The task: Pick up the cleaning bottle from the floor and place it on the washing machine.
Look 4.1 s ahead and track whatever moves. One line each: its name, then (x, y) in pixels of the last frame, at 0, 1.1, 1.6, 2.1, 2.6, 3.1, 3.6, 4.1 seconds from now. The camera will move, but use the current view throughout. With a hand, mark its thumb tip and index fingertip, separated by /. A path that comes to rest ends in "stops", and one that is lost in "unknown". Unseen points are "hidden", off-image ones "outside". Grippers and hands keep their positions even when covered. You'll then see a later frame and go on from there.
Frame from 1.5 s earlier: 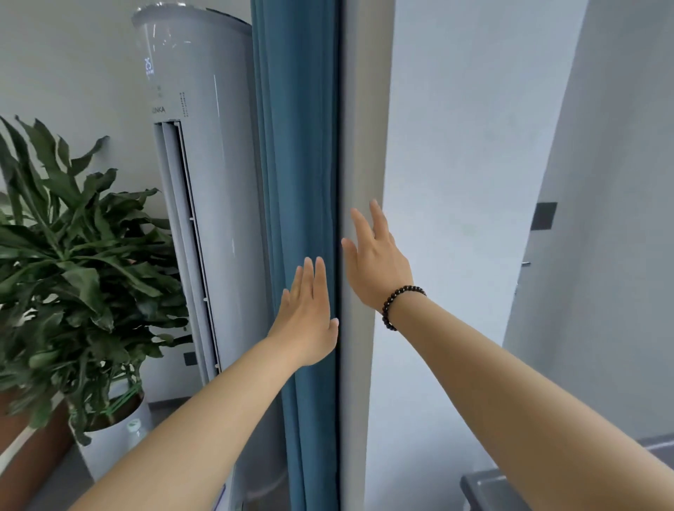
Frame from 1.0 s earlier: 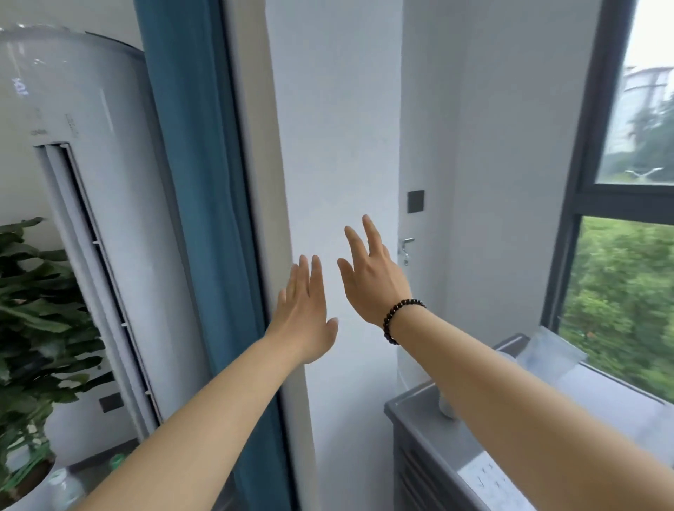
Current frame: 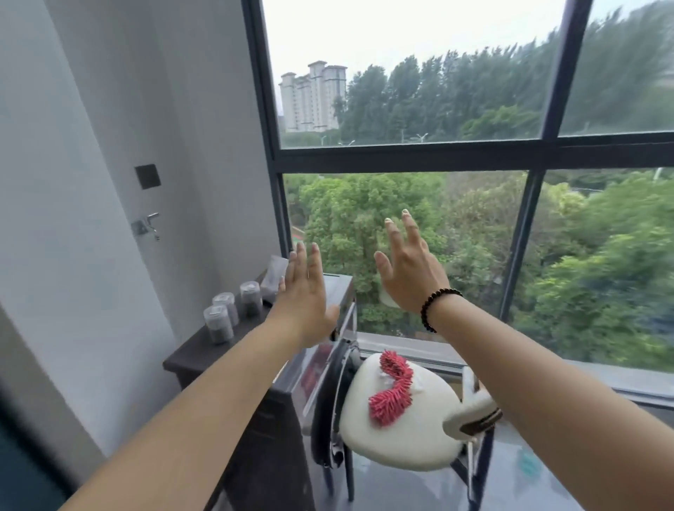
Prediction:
left hand: (336, 300)/(310, 243) outside outside (621, 333)/(607, 304) (618, 334)/(607, 312) (624, 350)/(607, 326) (597, 383)/(579, 359) (570, 417)/(558, 397)
right hand: (379, 253)/(391, 219) outside outside (657, 313)/(670, 301) (652, 322)/(655, 313) (654, 345)/(650, 333) (624, 385)/(621, 377) (597, 423)/(595, 417)

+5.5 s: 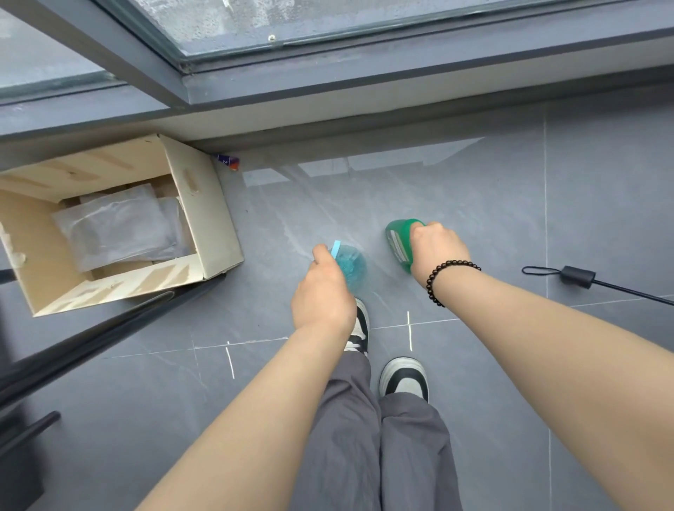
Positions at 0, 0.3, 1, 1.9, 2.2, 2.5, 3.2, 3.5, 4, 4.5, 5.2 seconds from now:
translucent blue spray bottle: (349, 264) (344, 250) (322, 187) hidden hidden hidden hidden hidden hidden hidden hidden
green detergent bottle: (401, 241) (393, 232) (408, 190) hidden hidden hidden hidden hidden hidden hidden hidden
left hand: (325, 282)/(319, 252) (318, 268)/(318, 240) (227, 241)/(237, 179) unknown
right hand: (431, 250)/(423, 236) (426, 239)/(415, 226) (505, 187)/(470, 166) unknown

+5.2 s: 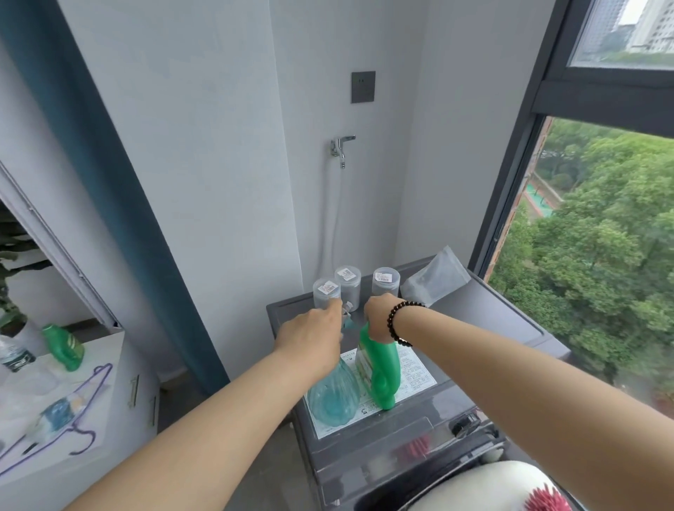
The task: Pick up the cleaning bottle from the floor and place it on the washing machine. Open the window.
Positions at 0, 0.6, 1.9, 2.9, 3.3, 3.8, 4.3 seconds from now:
translucent blue spray bottle: (334, 388) (330, 395) (322, 432) hidden hidden hidden hidden
green detergent bottle: (379, 365) (375, 363) (370, 415) hidden hidden hidden hidden
left hand: (337, 326)/(337, 301) (349, 330)/(339, 296) (448, 352)/(445, 276) unknown
right hand: (373, 327)/(376, 320) (379, 336)/(376, 306) (507, 367)/(536, 279) unknown

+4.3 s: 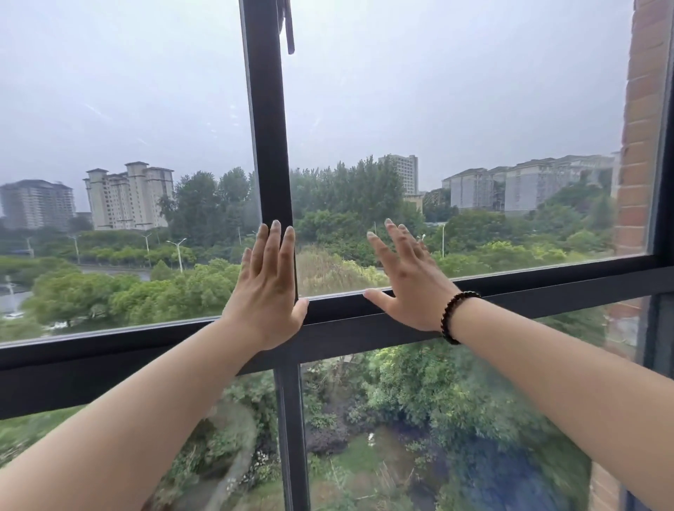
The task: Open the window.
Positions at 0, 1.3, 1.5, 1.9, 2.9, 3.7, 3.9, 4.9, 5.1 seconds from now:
black window latch handle: (289, 23) (289, 23) (289, 23) (287, 26) hidden outside outside hidden hidden
left hand: (312, 293)/(284, 223) (294, 120)/(270, 48) (290, 121)/(272, 56) (288, 122)/(273, 56) (287, 120)/(273, 55) (297, 122)/(275, 59) (331, 131)/(312, 70) (550, 182)/(536, 120) (597, 185)/(585, 122)
right hand: (362, 289)/(370, 229) (309, 80)/(312, 19) (295, 61)/outside (288, 55)/(288, 10) outside (305, 35)/(296, 17) (344, 53)/(343, 30) (530, 148)/(549, 113) (565, 159)/(585, 120)

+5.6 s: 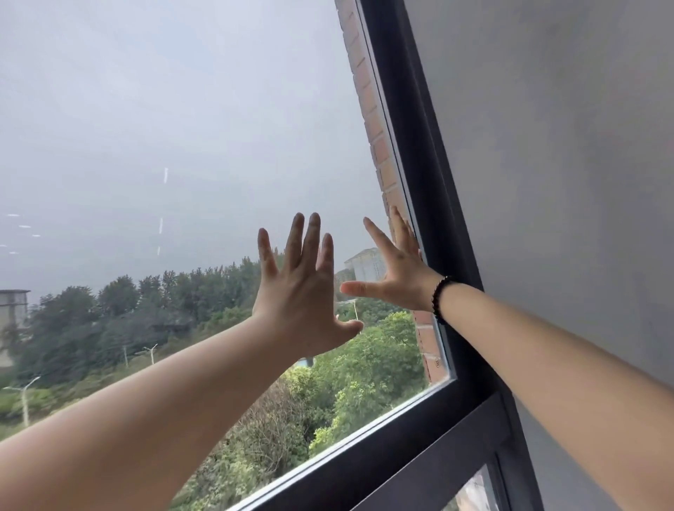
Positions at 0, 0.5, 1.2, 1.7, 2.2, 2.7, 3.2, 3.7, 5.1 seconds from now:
dark-framed sliding window pane: (232, 211) (238, 252) (209, 249) (180, 263) (136, 282) (54, 292) outside outside hidden
left hand: (368, 318)/(329, 222) (375, 335)/(360, 253) (360, 338)/(346, 255) (336, 344)/(322, 258) (299, 361)/(287, 268) (242, 388)/(230, 277) (139, 432)/(133, 297) outside outside
right hand: (340, 291)/(365, 216) (349, 310)/(370, 228) (333, 318)/(356, 229) (309, 325)/(337, 230) (273, 338)/(308, 240) (211, 360)/(261, 246) (99, 391)/(188, 250) outside/(45, 260) outside

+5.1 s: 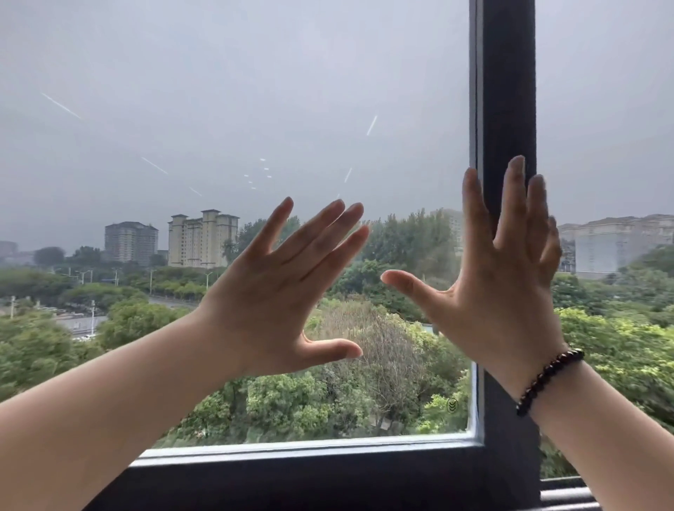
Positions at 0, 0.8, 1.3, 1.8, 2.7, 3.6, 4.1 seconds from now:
dark-framed sliding window pane: (258, 216) (213, 213) (171, 216) (125, 227) (82, 243) outside outside
left hand: (366, 348)/(358, 226) (334, 349)/(339, 220) (291, 355)/(291, 229) (180, 354)/(181, 229) outside outside outside
right hand: (384, 275)/(474, 170) (422, 249)/(495, 200) (381, 241)/(375, 218) (277, 247)/(293, 211) (126, 240)/(158, 204) outside/(36, 211) outside/(15, 216)

